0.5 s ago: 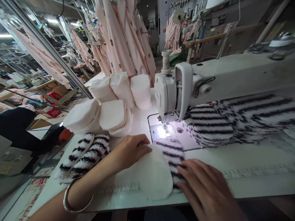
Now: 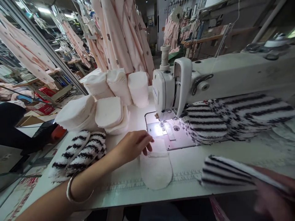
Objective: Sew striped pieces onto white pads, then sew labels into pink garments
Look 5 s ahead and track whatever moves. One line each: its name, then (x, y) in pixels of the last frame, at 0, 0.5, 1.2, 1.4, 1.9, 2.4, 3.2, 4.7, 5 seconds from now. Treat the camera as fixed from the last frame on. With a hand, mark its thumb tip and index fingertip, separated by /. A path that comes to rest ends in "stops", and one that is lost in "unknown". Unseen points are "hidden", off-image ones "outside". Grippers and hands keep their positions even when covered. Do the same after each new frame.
black-and-white striped fleece piece: (167, 156) (165, 156) (155, 162) (155, 160) (154, 159) (156, 158) (165, 149) (162, 143) (164, 142)
left hand: (154, 136)/(155, 146) (151, 148)/(156, 135) (146, 140)/(144, 136) (149, 141)/(145, 138) (150, 140)/(146, 142) (152, 137)/(146, 141) (160, 147)/(166, 138) (157, 146)/(156, 147) (161, 147)/(163, 146)

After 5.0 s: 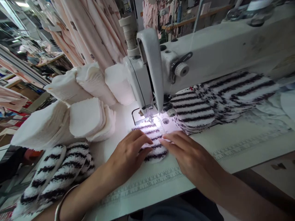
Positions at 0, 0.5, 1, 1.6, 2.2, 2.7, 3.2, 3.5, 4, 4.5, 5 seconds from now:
black-and-white striped fleece piece: (152, 141) (149, 135) (143, 125) (137, 122) (134, 122) (144, 129) (142, 136) (149, 138) (151, 136) (146, 129) (144, 127)
left hand: (150, 148)/(152, 146) (150, 154)/(158, 152) (145, 137)/(150, 136) (141, 135)/(149, 132) (142, 132)/(149, 128) (143, 134)/(144, 135) (137, 136)/(146, 132) (143, 139)/(149, 133) (147, 136)/(151, 128) (152, 145)/(156, 145) (152, 144)/(157, 142)
right hand: (177, 149)/(158, 144) (170, 173)/(154, 158) (163, 149)/(150, 142) (171, 136)/(152, 131) (163, 146)/(149, 134) (169, 136)/(152, 129) (165, 143)/(149, 133) (166, 134)/(153, 131) (166, 138)/(153, 132) (187, 150)/(163, 137) (176, 149)/(158, 138)

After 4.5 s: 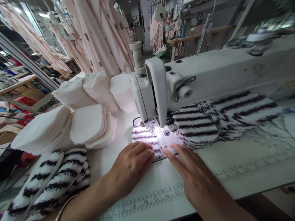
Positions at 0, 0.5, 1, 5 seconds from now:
black-and-white striped fleece piece: (147, 140) (145, 138) (136, 124) (11, 208)
left hand: (153, 158)/(156, 159) (152, 157)/(157, 156) (145, 140)/(150, 140) (7, 188)/(27, 176)
right hand: (189, 167)/(164, 151) (177, 165)/(159, 151) (167, 147)/(153, 138) unknown

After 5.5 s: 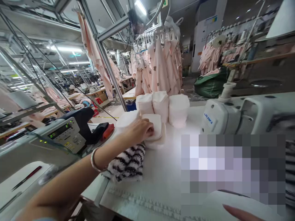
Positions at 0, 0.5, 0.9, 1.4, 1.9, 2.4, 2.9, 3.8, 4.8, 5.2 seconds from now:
white fabric pad: (152, 124) (176, 151) (222, 176) hidden hidden hidden hidden hidden hidden hidden
black-and-white striped fleece piece: hidden outside outside (260, 205) (207, 192) (204, 192) (209, 193) (222, 198) (215, 175) (212, 172)
left hand: (150, 132)/(152, 133) (175, 142)/(173, 144) outside (253, 204)/(258, 196) (195, 176)/(191, 175) (193, 166)/(189, 165) (197, 166)/(191, 167) (210, 182)/(224, 177) (205, 168)/(216, 163) (201, 175)/(202, 175)

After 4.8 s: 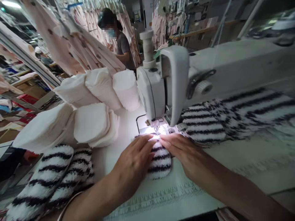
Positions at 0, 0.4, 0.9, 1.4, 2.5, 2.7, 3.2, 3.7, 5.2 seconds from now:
black-and-white striped fleece piece: (159, 157) (157, 155) (157, 155) (151, 142) (141, 133) (141, 133) (149, 148) (153, 146) (140, 121)
left hand: (151, 154)/(159, 145) (149, 161)/(151, 160) (150, 161)/(153, 159) (150, 163)/(159, 154) (145, 141)/(151, 141) (144, 143)/(151, 140) (146, 144)/(153, 141) (146, 151)/(154, 145) (148, 139)/(156, 133)
right hand: (181, 153)/(159, 143) (197, 172)/(170, 157) (199, 181)/(174, 161) (175, 181)/(158, 162) (172, 155)/(155, 140) (172, 162)/(153, 146) (173, 156)/(154, 142) (174, 150)/(157, 141) (175, 148)/(159, 139)

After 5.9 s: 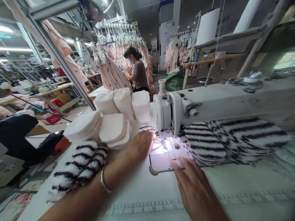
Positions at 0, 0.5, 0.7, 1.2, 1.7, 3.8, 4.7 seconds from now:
black-and-white striped fleece piece: (147, 130) (147, 151) (147, 166) outside (131, 186) (77, 188) (77, 188)
white fabric pad: (112, 127) (112, 127) (112, 127) (112, 127) (112, 127) (129, 156) hidden
black-and-white striped fleece piece: (204, 140) (204, 140) (204, 140) (204, 140) (204, 140) (204, 140) (177, 182)
left hand: (150, 143)/(153, 144) (141, 197)/(136, 168) unknown

